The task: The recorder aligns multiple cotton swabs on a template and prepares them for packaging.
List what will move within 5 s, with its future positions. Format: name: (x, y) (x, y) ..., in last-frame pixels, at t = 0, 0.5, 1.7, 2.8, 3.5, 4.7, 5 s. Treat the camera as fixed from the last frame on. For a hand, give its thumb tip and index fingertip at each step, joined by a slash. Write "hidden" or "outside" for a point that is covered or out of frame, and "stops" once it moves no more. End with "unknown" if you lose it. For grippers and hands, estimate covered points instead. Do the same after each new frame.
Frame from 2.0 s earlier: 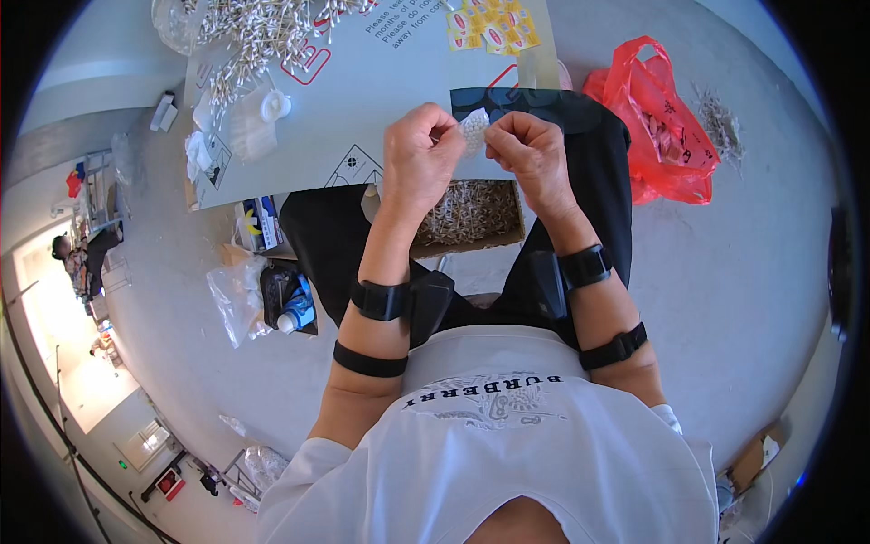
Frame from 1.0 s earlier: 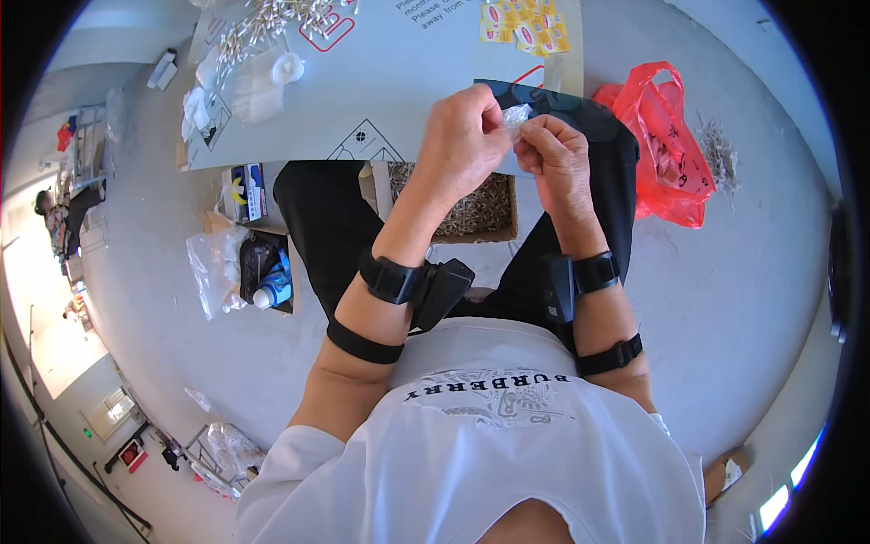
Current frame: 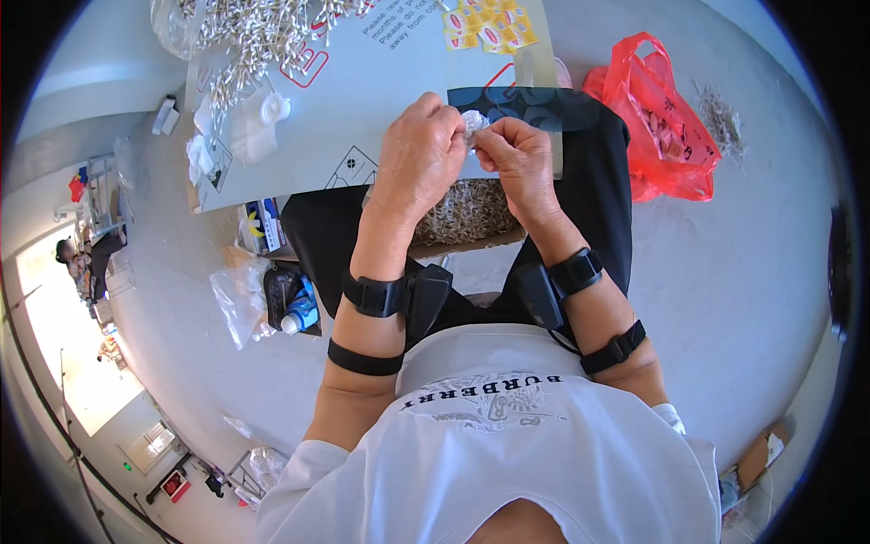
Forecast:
white cotton swab: hidden hidden hidden (427, 138) (326, 21) hidden hidden
left hand: (456, 134)/(456, 131) (456, 135)/(449, 129) (446, 135)/(451, 129) (391, 135)/(388, 132) (361, 39)/(360, 42) (420, 152)/(402, 152) (423, 152)/(401, 149)

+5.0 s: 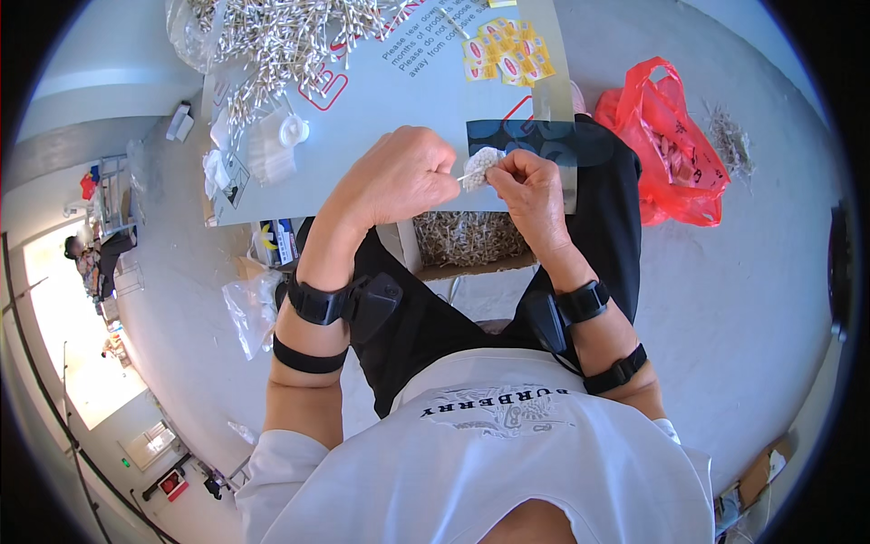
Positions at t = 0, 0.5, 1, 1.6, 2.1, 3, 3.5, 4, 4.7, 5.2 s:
white cotton swab: (469, 175) (477, 159) (428, 134) (461, 76) stops
left hand: (442, 187)/(421, 183) (450, 164)/(426, 156) (403, 128)/(401, 135) (411, 109)/(410, 107) (456, 35)/(462, 26) (457, 160)/(457, 149) (474, 178)/(483, 160) (479, 171)/(473, 152) (480, 197)/(477, 179) (478, 188)/(472, 187)
right hand: (488, 173)/(499, 184) (487, 173)/(500, 183) (494, 172)/(504, 186) (498, 174)/(507, 187) (494, 178)/(504, 190) (492, 171)/(502, 183) (491, 171)/(503, 182) (493, 172)/(504, 183) (499, 167)/(504, 178) (512, 179)/(495, 156)

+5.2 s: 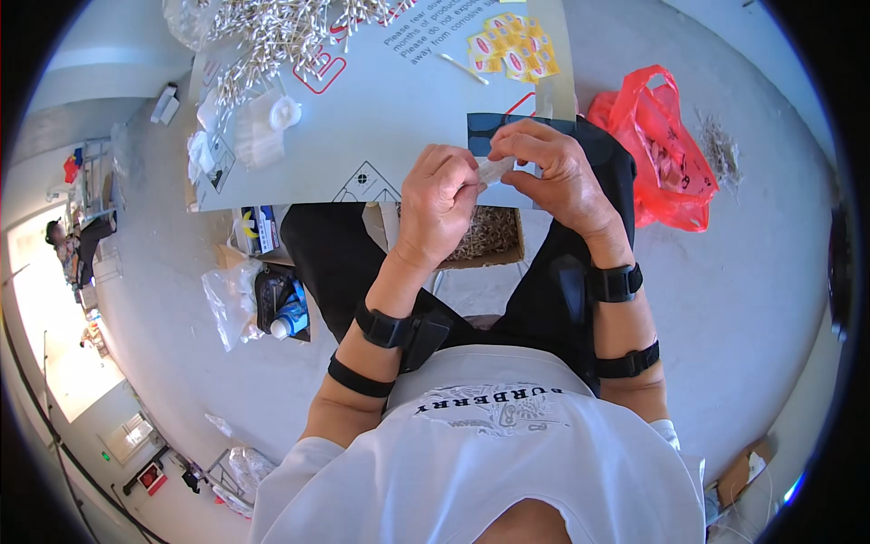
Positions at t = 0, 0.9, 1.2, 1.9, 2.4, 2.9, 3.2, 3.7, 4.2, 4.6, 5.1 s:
small clear packet filled with cotton swabs: (492, 169) (493, 172) (484, 172) (496, 169) (499, 166) (497, 165) (571, 143) hidden hidden hidden hidden
empty clear plastic sleeve: hidden hidden hidden hidden hidden hidden hidden hidden (271, 137) (289, 136) (283, 136)
left hand: (476, 181)/(472, 179) (483, 171)/(480, 167) (460, 174)/(459, 172) (483, 171)/(470, 165) (487, 173)/(470, 168) (486, 178)/(489, 173) (463, 168)/(464, 164) (429, 162)/(426, 158) (267, 145)/(263, 145) (279, 140)/(275, 139) (268, 133)/(266, 132)
right hand: (512, 174)/(497, 150) (503, 171)/(507, 163) (504, 169)/(506, 162) (518, 169)/(523, 164) (494, 178)/(493, 159) (507, 174)/(510, 172) (608, 148)/(610, 150) (695, 148)/(696, 143) (553, 172)/(552, 172) (513, 190)/(514, 189) (495, 204)/(495, 202)

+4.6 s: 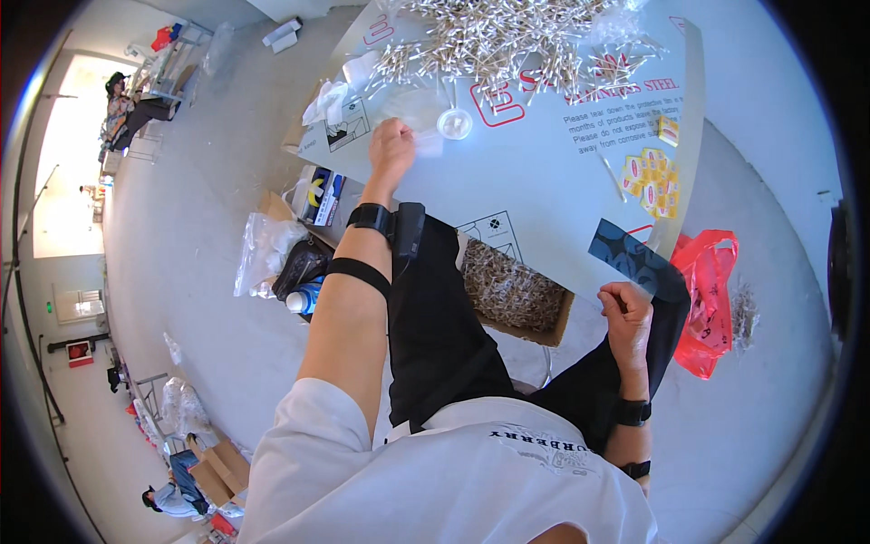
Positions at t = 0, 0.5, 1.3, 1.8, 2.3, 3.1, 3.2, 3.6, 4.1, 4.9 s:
empty clear plastic sleeve: (423, 139) (419, 136) (593, 276) (602, 270) (610, 262) (621, 277) (620, 289) (616, 302) (677, 313) (688, 292)
left hand: (412, 137)/(407, 134) (406, 124)/(405, 123) (459, 130)/(456, 125) (447, 122)/(447, 124) (533, 189)/(527, 184) (605, 289)/(592, 293) (608, 299)/(593, 300) (606, 316)/(596, 313) (664, 289)/(673, 292) (678, 268)/(683, 265)
right hand: (602, 293)/(603, 293) (585, 298)/(585, 296) (586, 272)/(577, 275) (598, 270)/(588, 271) (614, 269)/(611, 263) (626, 294)/(625, 295) (613, 297)/(607, 302) (611, 309)/(609, 315) (659, 314)/(659, 319) (675, 286)/(669, 288)

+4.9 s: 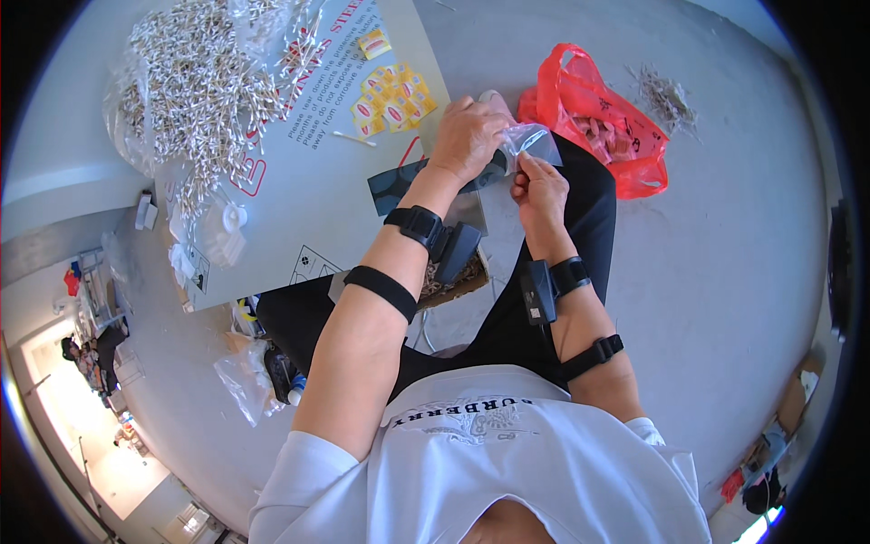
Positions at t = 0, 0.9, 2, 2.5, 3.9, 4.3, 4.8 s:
empty clear plastic sleeve: (531, 146) (497, 162) (469, 169) stops
white cotton swab: (353, 139) (353, 139) (358, 183) (358, 181) (354, 188) (363, 195) (368, 202)
handful of cotton swabs: hidden hidden hidden hidden (253, 96) (288, 133) (287, 139)
left hand: (503, 134)/(505, 127) (463, 146)/(461, 145) (335, 169)/(324, 167) (314, 141)/(306, 142) (279, 92)/(255, 85) (294, 135)/(292, 119) (311, 168)/(297, 152)
right hand: (522, 150)/(517, 157) (478, 183)/(484, 194) (379, 184)/(372, 165) (379, 185)/(374, 166) (372, 200)/(360, 180) (376, 194)/(371, 190) (383, 201)/(375, 199)

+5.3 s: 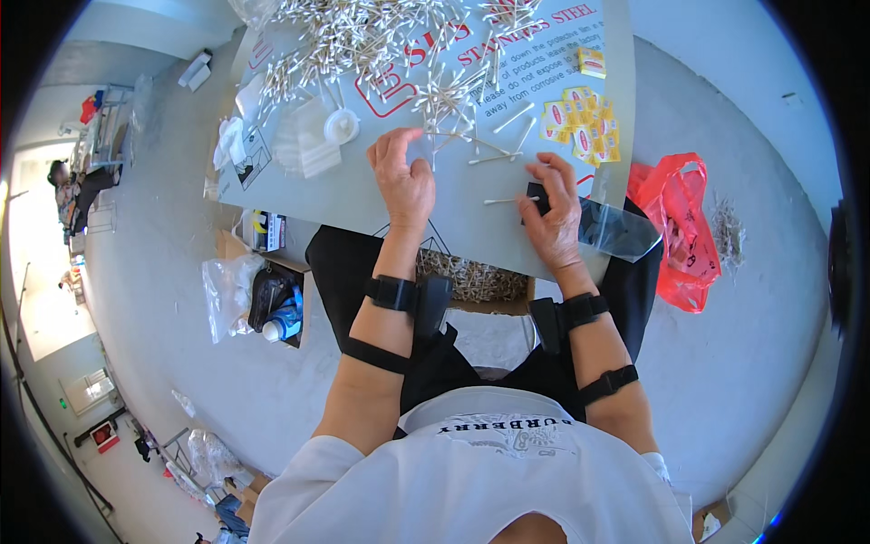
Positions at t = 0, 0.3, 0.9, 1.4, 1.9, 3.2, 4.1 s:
handful of cotton swabs: (447, 103) (447, 103) (468, 92) (488, 107) (488, 107) (468, 99) (471, 93)
white cotton swab: (492, 159) (499, 159) (492, 196) (491, 197) (489, 201) stops
left hand: (420, 162)/(423, 134) (444, 164)/(450, 137) (484, 127)/(484, 116) (477, 75)/(472, 75) (491, 252)/(490, 251) (449, 102)/(434, 85) (480, 152)/(476, 136)
right hand: (529, 196)/(528, 173) (527, 170)/(526, 150) (516, 210)/(518, 191) (517, 211)/(519, 192) stops

